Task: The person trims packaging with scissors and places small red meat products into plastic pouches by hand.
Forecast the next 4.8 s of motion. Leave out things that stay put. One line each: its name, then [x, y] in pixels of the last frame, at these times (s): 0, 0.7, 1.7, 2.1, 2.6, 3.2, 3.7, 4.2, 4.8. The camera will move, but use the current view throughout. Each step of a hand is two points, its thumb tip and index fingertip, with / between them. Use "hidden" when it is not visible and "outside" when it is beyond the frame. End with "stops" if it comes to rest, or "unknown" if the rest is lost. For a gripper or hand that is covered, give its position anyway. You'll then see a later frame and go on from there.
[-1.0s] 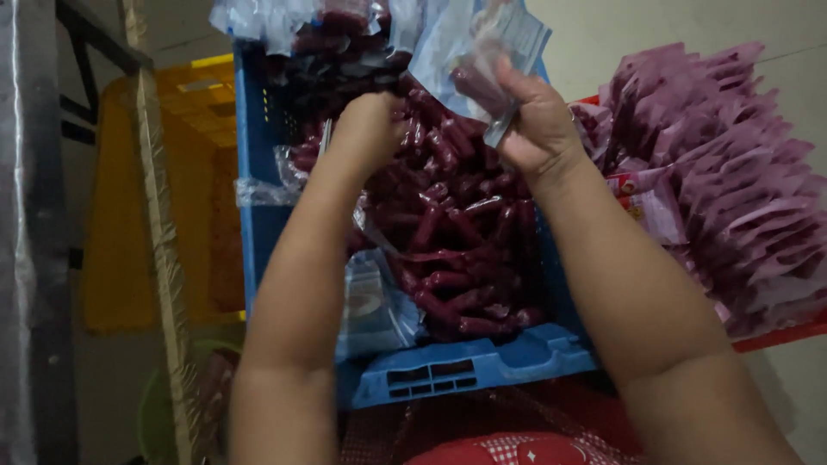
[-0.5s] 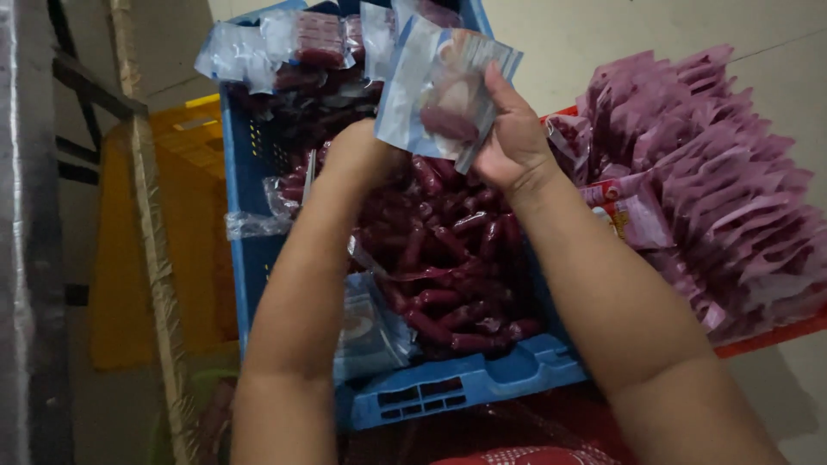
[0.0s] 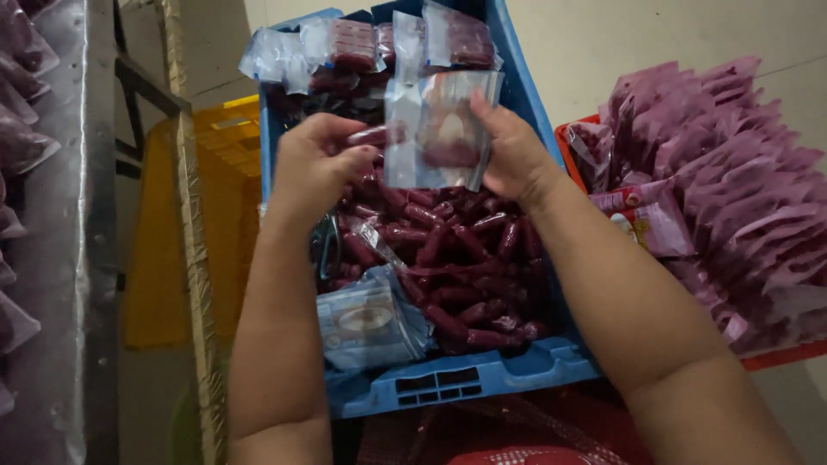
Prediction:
clear and blue plastic pouch: [442, 129] [483, 113] [447, 124] [442, 127] [464, 132] [483, 96] [463, 114] [430, 156] [459, 136]
small red sausage: [373, 136] hidden [461, 141] [455, 142] hidden hidden hidden hidden hidden
small red sausage: hidden hidden hidden [375, 121] [431, 112] [498, 101] hidden hidden hidden
small red sausage: hidden hidden hidden hidden hidden hidden [382, 132] [404, 134] hidden
left hand: [382, 157]/[371, 132] [463, 97]/[449, 104] [393, 157]/[386, 155] [370, 129]/[374, 118] [440, 110]/[423, 116] [417, 136]/[408, 133] [387, 145]/[385, 136] [416, 147]/[400, 142] [401, 145]/[381, 142]
right hand: [470, 93]/[442, 105] [485, 91]/[468, 94] [507, 76]/[446, 91] [491, 79]/[438, 95] [472, 99]/[461, 106] [549, 65]/[495, 68] [529, 64]/[476, 75] [443, 122]/[432, 126] [474, 100]/[456, 109]

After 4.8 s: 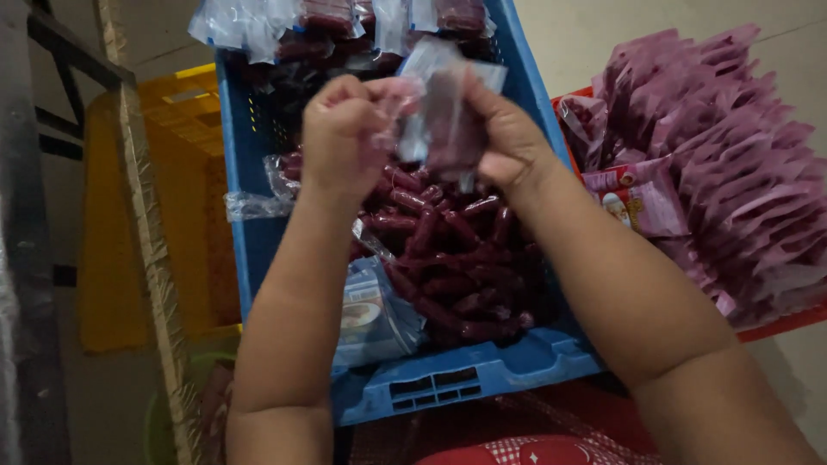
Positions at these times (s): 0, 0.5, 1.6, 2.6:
clear and blue plastic pouch: [448, 111] [458, 84] [432, 125] [465, 89]
left hand: [384, 123]/[361, 120] [417, 143]/[418, 130] [415, 113]/[408, 109] [217, 185]/[222, 173]
right hand: [467, 70]/[444, 80] [543, 24]/[467, 40] [436, 91]/[425, 84] [506, 53]/[474, 49]

